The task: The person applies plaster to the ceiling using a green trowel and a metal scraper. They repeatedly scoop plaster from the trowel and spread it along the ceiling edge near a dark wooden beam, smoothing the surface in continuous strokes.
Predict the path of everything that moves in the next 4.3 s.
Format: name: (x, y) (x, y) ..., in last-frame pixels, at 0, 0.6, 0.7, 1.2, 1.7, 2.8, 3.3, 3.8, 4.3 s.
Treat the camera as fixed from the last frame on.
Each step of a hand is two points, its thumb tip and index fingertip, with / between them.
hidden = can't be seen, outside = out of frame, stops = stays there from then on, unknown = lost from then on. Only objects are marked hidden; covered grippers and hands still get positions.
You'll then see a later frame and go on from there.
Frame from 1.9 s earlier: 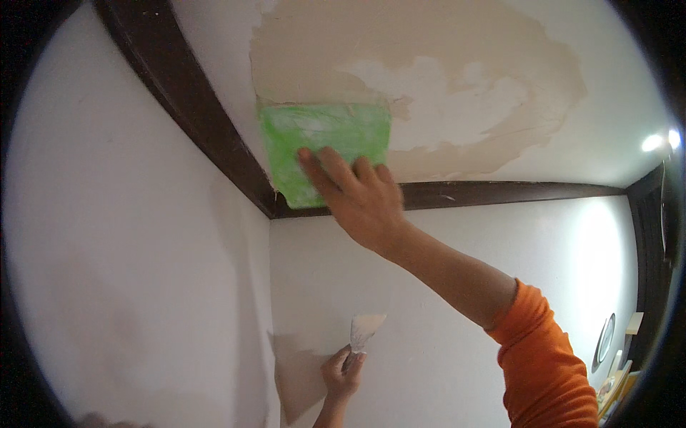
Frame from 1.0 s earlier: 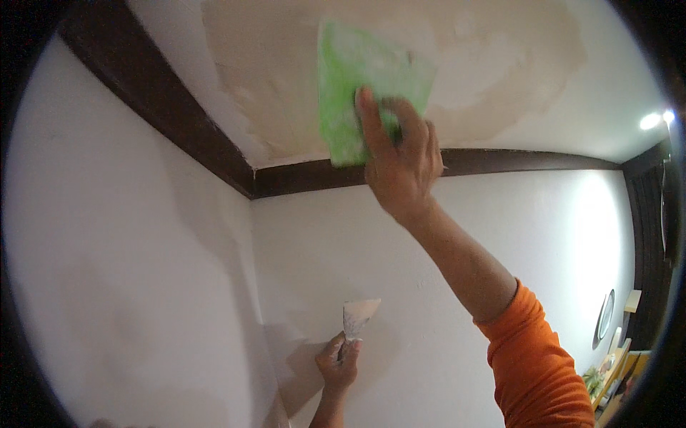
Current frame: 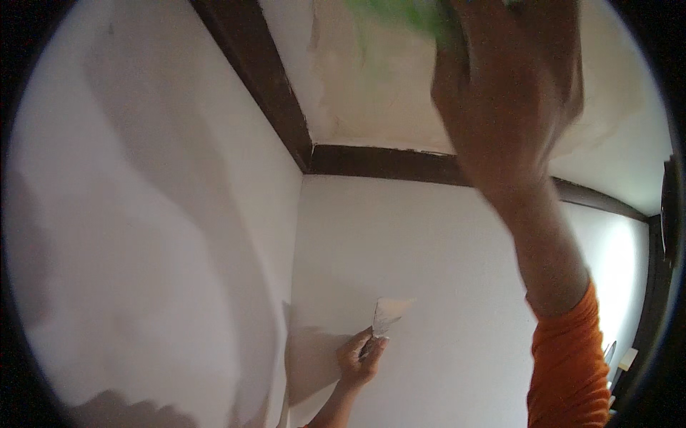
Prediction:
green plastic trowel: (413, 13) (385, 129) (393, 149) (350, 21) (397, 151) (348, 155) (373, 140) (488, 129) (349, 158)
metal scraper: (387, 318) (385, 317) (383, 317) (392, 315) (389, 317) (315, 323) (316, 322) (326, 322) (339, 307)
left hand: (380, 338)/(375, 326) (382, 338)/(376, 327) (380, 341)/(375, 332) (386, 336)/(380, 324) (383, 339)/(378, 328) (327, 341)/(331, 334) (326, 340)/(331, 334) (338, 337)/(338, 334) (345, 329)/(345, 330)
right hand: (457, 18)/outside (397, 165)/(367, 136) (408, 184)/(379, 156) (397, 30)/outside (415, 179)/(391, 152) (383, 156)/(367, 153) (394, 148)/(381, 137) (491, 161)/(477, 143) (373, 167)/(356, 165)

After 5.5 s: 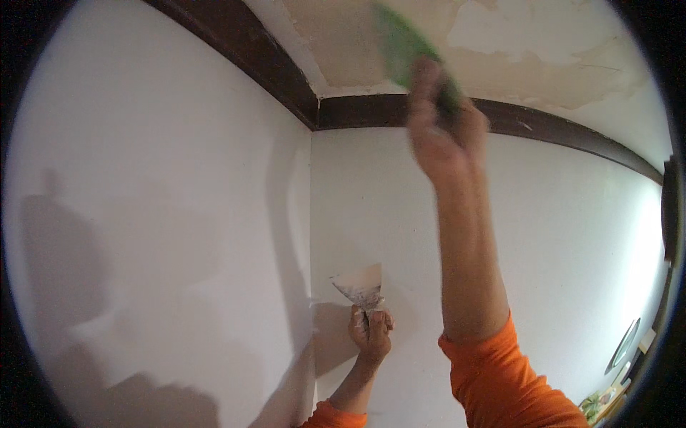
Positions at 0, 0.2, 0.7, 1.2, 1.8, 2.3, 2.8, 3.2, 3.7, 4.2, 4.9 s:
green plastic trowel: (413, 56) (422, 107) (496, 44) (368, 76) (560, 104) (334, 83) (450, 120) (560, 141) hidden (392, 31) (378, 66)
metal scraper: (362, 290) (366, 288) (368, 287) (352, 289) (351, 288) (362, 286) (371, 291) (378, 284) (390, 275) stops
left hand: (374, 316)/(372, 302) (379, 311)/(376, 302) (380, 308)/(377, 298) (366, 310)/(366, 301) (368, 309)/(364, 299) (377, 309)/(374, 297) (383, 307)/(380, 299) (386, 302)/(386, 299) (395, 302)/(392, 307) stops
right hand: (433, 68)/(413, 56) (459, 125)/(436, 107) (522, 84)/(488, 55) (407, 85)/(388, 76) (570, 129)/(560, 116) (374, 92)/(353, 88) (477, 145)/(456, 135) (568, 183)/(574, 135) unknown

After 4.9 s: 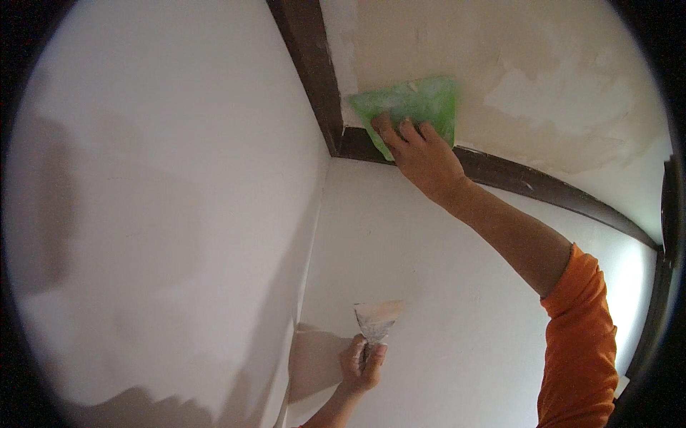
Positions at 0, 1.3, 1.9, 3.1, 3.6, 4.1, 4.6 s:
green plastic trowel: (407, 111) (521, 383) (562, 361) (539, 399) (527, 408) (608, 251) (606, 145)
metal scraper: (375, 323) (477, 373) (480, 385) (504, 383) (483, 388) (415, 340) (419, 344)
left hand: (380, 345)/(374, 347) (461, 394)/(457, 402) (459, 397)/(459, 408) (480, 401)/(481, 405) (455, 392)/(465, 382) (409, 361)/(399, 358) (413, 364)/(399, 361)
right hand: (407, 151)/(376, 123) (525, 389)/(527, 372) (565, 379)/(571, 367) (545, 399)/(542, 391) (543, 409)/(535, 403) (602, 264)/(601, 259) (579, 154)/(591, 152)

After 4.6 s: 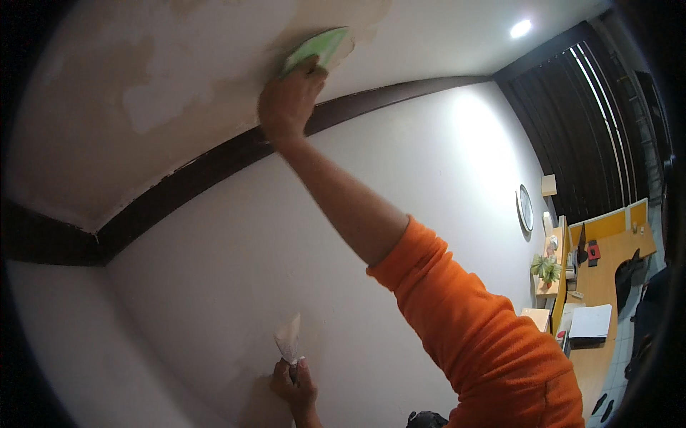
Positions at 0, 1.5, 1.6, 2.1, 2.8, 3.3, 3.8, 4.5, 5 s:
green plastic trowel: (319, 50) outside (353, 14) (398, 16) (344, 74) (381, 43) (277, 119) (338, 78) (261, 82)
metal scraper: (288, 342) (286, 346) (286, 346) (288, 349) (290, 351) (289, 358) (282, 364) (290, 358) (286, 360)
left hand: (298, 362)/(292, 365) (296, 367)/(288, 369) (295, 365)/(287, 368) (299, 371)/(290, 372) (301, 367)/(294, 377) (300, 372)/(295, 379) (296, 375)/(291, 380) stops
right hand: (289, 84)/(306, 69) (388, 24)/outside (353, 55)/(351, 18) (389, 56)/(399, 26) (325, 92)/(332, 84) (362, 74)/(374, 51) (270, 140)/(279, 123) (349, 75)/(342, 76) (290, 64)/(291, 58)

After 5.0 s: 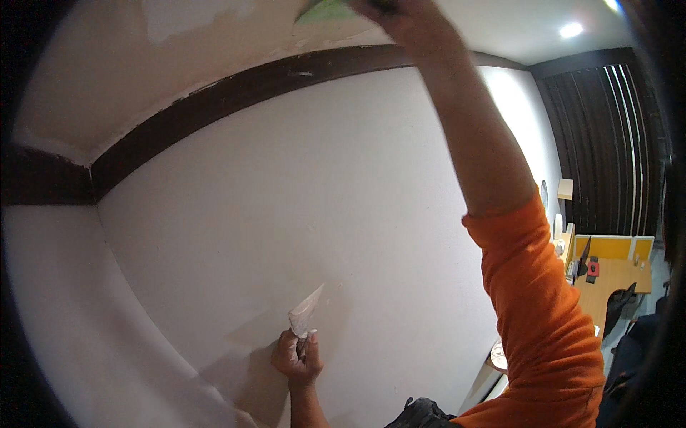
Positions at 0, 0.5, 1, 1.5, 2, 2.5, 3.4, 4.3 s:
green plastic trowel: (330, 10) (313, 42) (430, 37) (275, 32) (349, 58) (222, 62) (342, 24) (227, 53)
metal scraper: (303, 316) (307, 312) (303, 315) (280, 329) (267, 333) stops
left hand: (313, 332)/(303, 332) (314, 330)/(305, 329) (314, 331)/(303, 331) (299, 339)/(296, 340) (289, 342)/(280, 334) (288, 340)/(278, 335) (289, 343)/(286, 337) (292, 343)/(278, 336)
right hand: outside (323, 35)/(330, 29) (410, 45)/(407, 46) (241, 61)/(279, 37) (341, 69)/(340, 67) (207, 104)/(236, 73) (356, 38)/(358, 27) (198, 98)/(225, 62)

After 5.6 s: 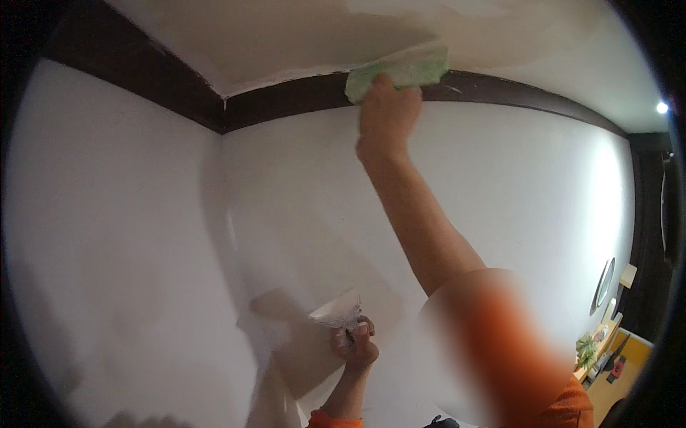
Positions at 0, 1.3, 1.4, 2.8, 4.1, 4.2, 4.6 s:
green plastic trowel: (399, 71) (392, 120) (394, 118) (365, 118) outside hidden outside
metal scraper: (341, 312) (339, 315) (334, 313) (354, 308) (363, 290) stops
left hand: (362, 324)/(348, 313) (359, 330)/(346, 318) (358, 328)/(345, 316) (368, 324)/(362, 313) (376, 309)/(369, 312) (375, 308)/(367, 309) (380, 309)/(373, 311)
right hand: (373, 76)/(377, 75) (411, 131)/(403, 129) (416, 132)/(408, 130) (398, 122)/(384, 110) unknown

